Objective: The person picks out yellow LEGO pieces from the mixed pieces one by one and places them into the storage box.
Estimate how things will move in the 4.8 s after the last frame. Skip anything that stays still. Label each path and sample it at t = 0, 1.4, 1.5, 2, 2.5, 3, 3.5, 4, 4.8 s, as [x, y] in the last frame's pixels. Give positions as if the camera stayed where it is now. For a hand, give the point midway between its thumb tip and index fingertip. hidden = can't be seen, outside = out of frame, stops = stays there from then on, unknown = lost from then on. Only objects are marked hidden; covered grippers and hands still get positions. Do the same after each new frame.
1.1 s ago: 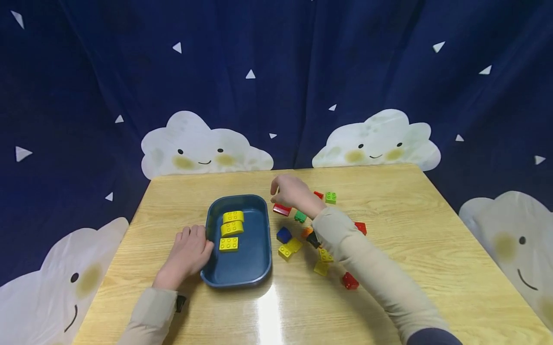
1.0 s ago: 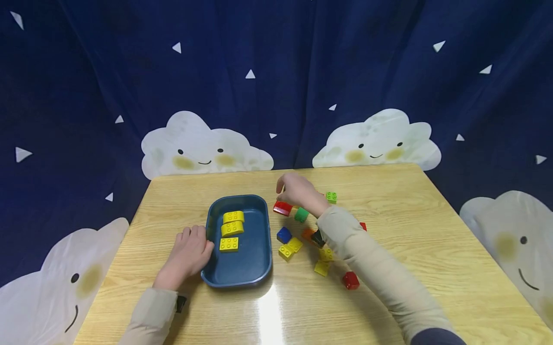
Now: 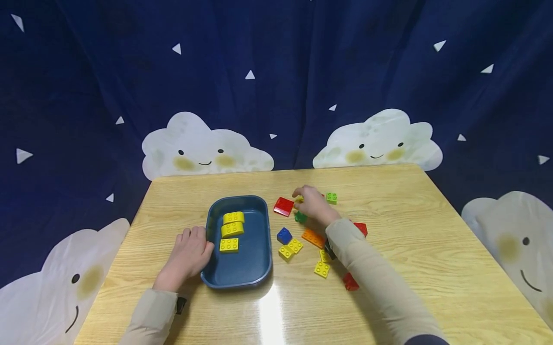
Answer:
yellow curved LEGO brick: [299, 200] [291, 199] [289, 197] [267, 200] [253, 216] [250, 224] stops
right hand: [296, 201] [292, 197] [288, 196] [267, 201] [252, 217] [250, 225] [247, 227] stops

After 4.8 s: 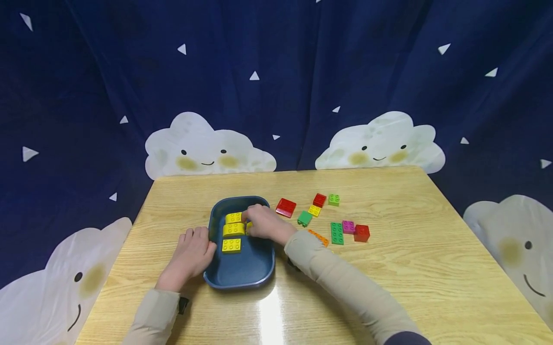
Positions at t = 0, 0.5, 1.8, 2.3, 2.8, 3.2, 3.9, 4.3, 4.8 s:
flat yellow square LEGO piece: [314, 210] [314, 210] [312, 208] [312, 209] [312, 209] [312, 207] [302, 206] [288, 211] [271, 224]
right hand: [248, 226] [255, 211] [311, 208] [313, 211] [314, 212] [314, 209] [303, 208] [290, 212] [272, 225]

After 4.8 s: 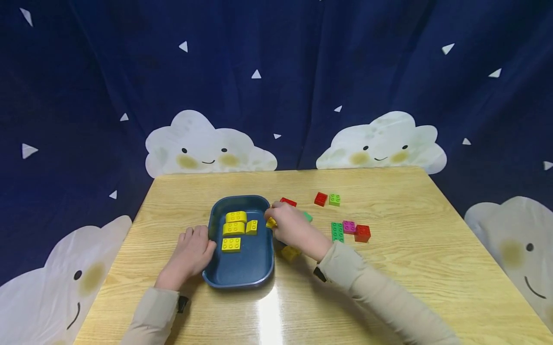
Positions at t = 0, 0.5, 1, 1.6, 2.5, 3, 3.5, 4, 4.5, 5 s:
flat yellow square LEGO piece: [271, 223] [256, 234] [249, 245] [249, 260] stops
right hand: [272, 224] [255, 235] [250, 247] [251, 260] [249, 262] [249, 259] [255, 239] [282, 227] [297, 239] [300, 246]

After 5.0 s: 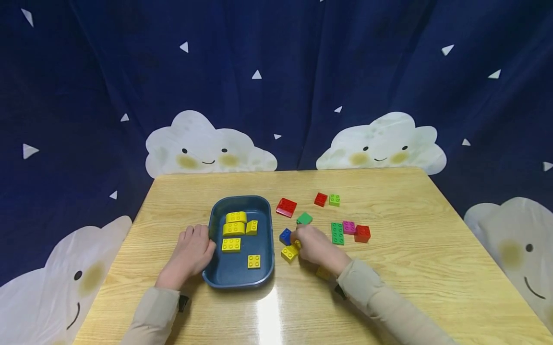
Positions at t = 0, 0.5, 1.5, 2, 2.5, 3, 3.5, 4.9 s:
yellow square LEGO brick: [296, 245] [297, 246] [295, 247] [296, 248] [293, 243] [285, 233] [269, 230] [251, 244]
right hand: [300, 246] [301, 248] [299, 249] [299, 247] [297, 242] [287, 234] [270, 230] [253, 243]

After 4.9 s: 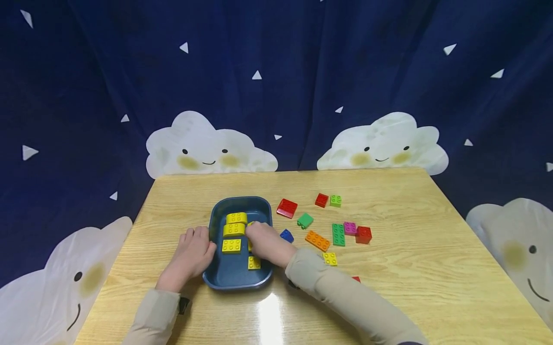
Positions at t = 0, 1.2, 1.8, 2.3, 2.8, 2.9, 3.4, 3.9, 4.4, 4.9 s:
right hand: [253, 244] [253, 250] [253, 252] [254, 245] [258, 239] [262, 237] [280, 235] [285, 250] [283, 257] [283, 258]

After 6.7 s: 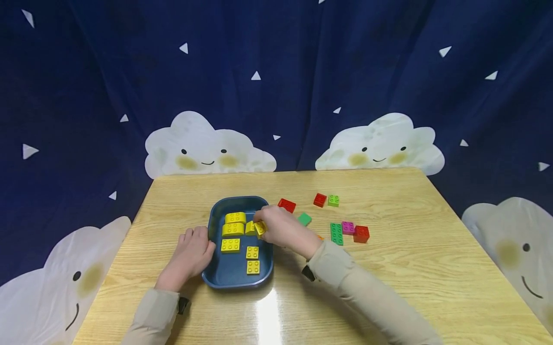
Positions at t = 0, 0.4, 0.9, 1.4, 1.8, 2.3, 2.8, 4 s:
yellow square LEGO brick: [260, 229] [253, 231] [249, 234] [249, 238] stops
right hand: [260, 230] [253, 230] [251, 233] [250, 238] [248, 239] [248, 238] [248, 240] [277, 225]

